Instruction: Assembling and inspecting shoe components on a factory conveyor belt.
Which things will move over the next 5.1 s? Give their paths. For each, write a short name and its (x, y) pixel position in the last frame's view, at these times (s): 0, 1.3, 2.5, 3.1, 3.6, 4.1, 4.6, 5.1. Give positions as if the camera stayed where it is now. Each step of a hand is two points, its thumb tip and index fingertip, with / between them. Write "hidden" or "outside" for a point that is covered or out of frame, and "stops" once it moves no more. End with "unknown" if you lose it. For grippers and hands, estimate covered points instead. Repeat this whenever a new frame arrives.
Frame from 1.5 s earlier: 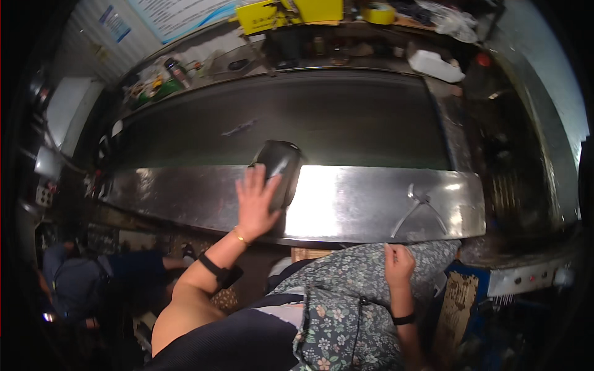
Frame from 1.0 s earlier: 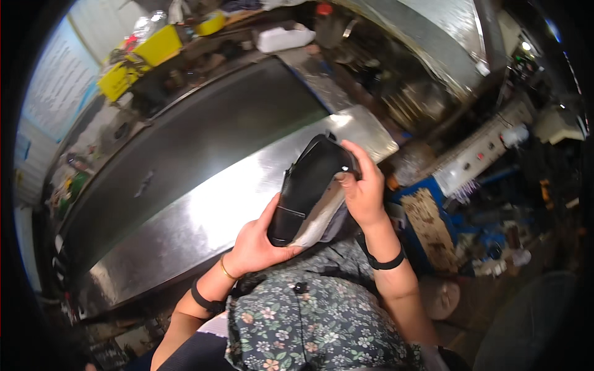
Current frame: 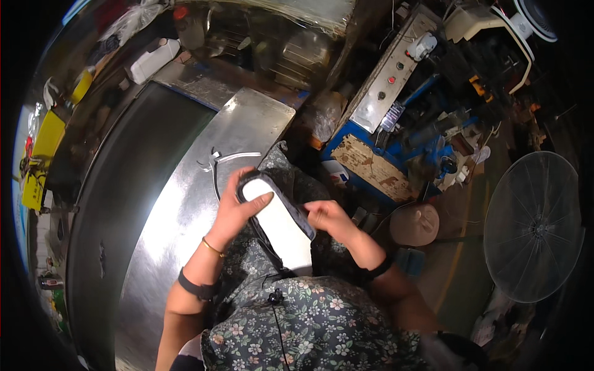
black shoe with white insole: (278, 223) (260, 221) (254, 217) (273, 230) (270, 230) (270, 235) (256, 228) (275, 231)
left hand: (269, 196)/(254, 171) (240, 191)/(238, 195) (230, 198)/(234, 187) (264, 183)/(269, 169) (279, 209)/(270, 168) (248, 190)/(261, 166) (248, 175)/(259, 170) (282, 201)/(276, 168)
right hand: (310, 199)/(295, 211) (264, 213)/(281, 191) (264, 227)/(282, 197) (271, 175)/(259, 172) (271, 178)/(265, 165) (274, 197)/(265, 170) (256, 179)/(251, 166) (281, 206)/(277, 168)

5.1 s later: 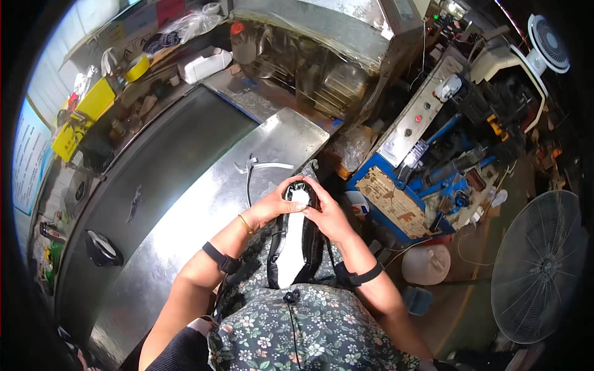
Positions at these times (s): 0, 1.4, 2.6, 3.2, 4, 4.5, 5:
black shoe with white insole: (103, 249) (103, 249) (103, 249) (121, 251) (215, 252) (304, 221) (301, 230)
left hand: (306, 207)/(305, 181) (281, 269)/(282, 259) (248, 237)/(247, 224) (133, 227)/(131, 219) (318, 229)/(306, 175) (304, 213)/(292, 176) (293, 210)/(287, 181)
right hand: (304, 214)/(306, 181) (270, 242)/(266, 235) (315, 242)/(312, 241) (295, 246)/(292, 244) (319, 200)/(317, 188) (301, 199)/(299, 177) (290, 196)/(288, 178)

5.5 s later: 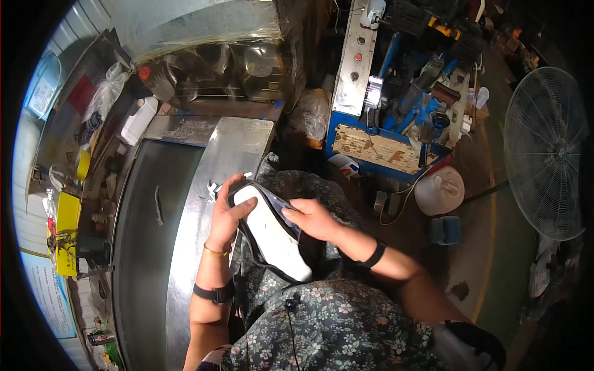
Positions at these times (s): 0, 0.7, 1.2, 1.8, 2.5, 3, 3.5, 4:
black shoe with white insole: (271, 232) (281, 240) (282, 227) (255, 232) (235, 250) (233, 245) (267, 230) (229, 88)
left hand: (256, 202)/(243, 176) (267, 220)/(253, 200) (241, 198)/(259, 189) (256, 234)/(238, 224) (244, 200)/(253, 189) (268, 217)/(257, 192) (212, 237)/(208, 230) (204, 241)/(196, 233)
right hand: (284, 213)/(283, 217) (277, 223)/(282, 209) (287, 213)/(288, 204) (269, 225)/(281, 204) (251, 196)/(246, 194) (276, 179)/(258, 179) (347, 217)/(337, 205) (242, 106)/(241, 96)

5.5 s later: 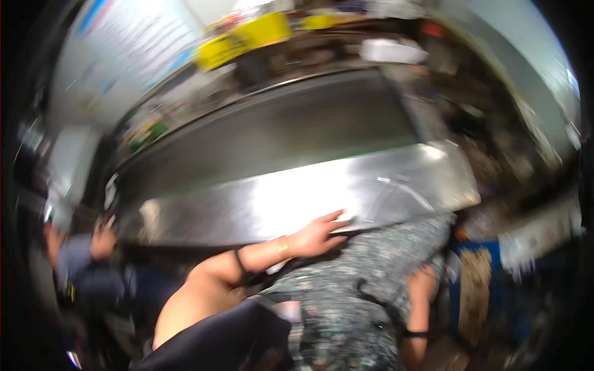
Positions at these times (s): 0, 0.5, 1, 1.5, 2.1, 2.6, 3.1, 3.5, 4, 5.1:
left hand: (341, 242)/(347, 225) (250, 205)/(247, 195) (401, 254)/(440, 199) (386, 254)/(413, 237) unknown
right hand: (414, 275)/(415, 274) (411, 267)/(412, 266) (328, 270)/(349, 231) (298, 283)/(303, 255) (385, 268)/(395, 260) stops

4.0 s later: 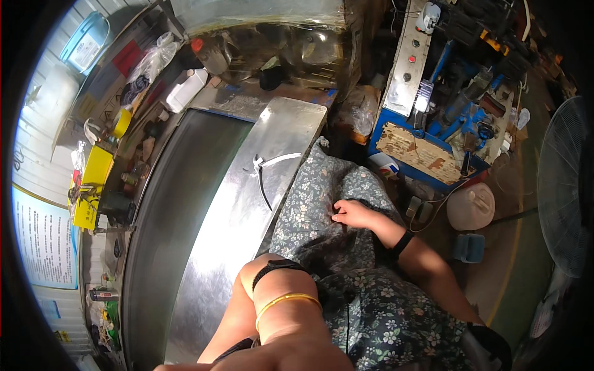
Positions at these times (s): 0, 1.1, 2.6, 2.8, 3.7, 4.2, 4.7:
black shoe with white insole: hidden hidden (146, 302) (146, 302) (146, 302) (146, 302) (138, 284)
right hand: (332, 219)/(335, 208) (334, 218)/(336, 208) (334, 218)/(336, 209) (334, 218)/(336, 209) (334, 217)/(334, 211) (350, 211)/(348, 207) (337, 217)/(340, 214)

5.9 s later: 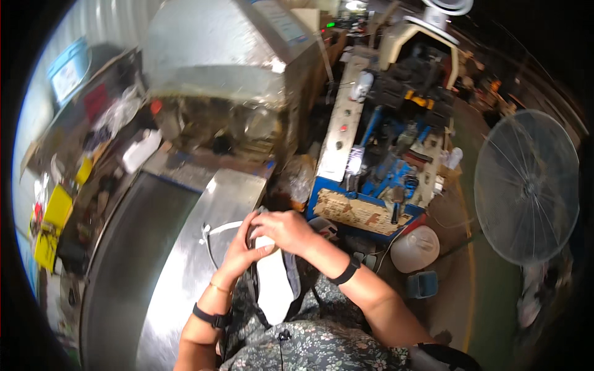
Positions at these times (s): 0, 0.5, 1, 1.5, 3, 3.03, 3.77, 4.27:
black shoe with white insole: (274, 276) (242, 262) (246, 260) (254, 247) (259, 271) (262, 271) (270, 260) (275, 260)
left hand: (266, 246)/(253, 215) (255, 234)/(246, 222) (258, 247)/(247, 229) (266, 241)/(254, 222) (214, 260)/(223, 251) (212, 255)/(225, 244) (235, 239)/(237, 226) (251, 261)/(237, 228)
right hand: (259, 231)/(256, 226) (266, 245)/(264, 234) (289, 244)/(275, 262) (285, 243)/(281, 245) (258, 278)/(266, 251) (260, 280)/(267, 252) (243, 235)/(236, 228) (248, 243)/(238, 223)

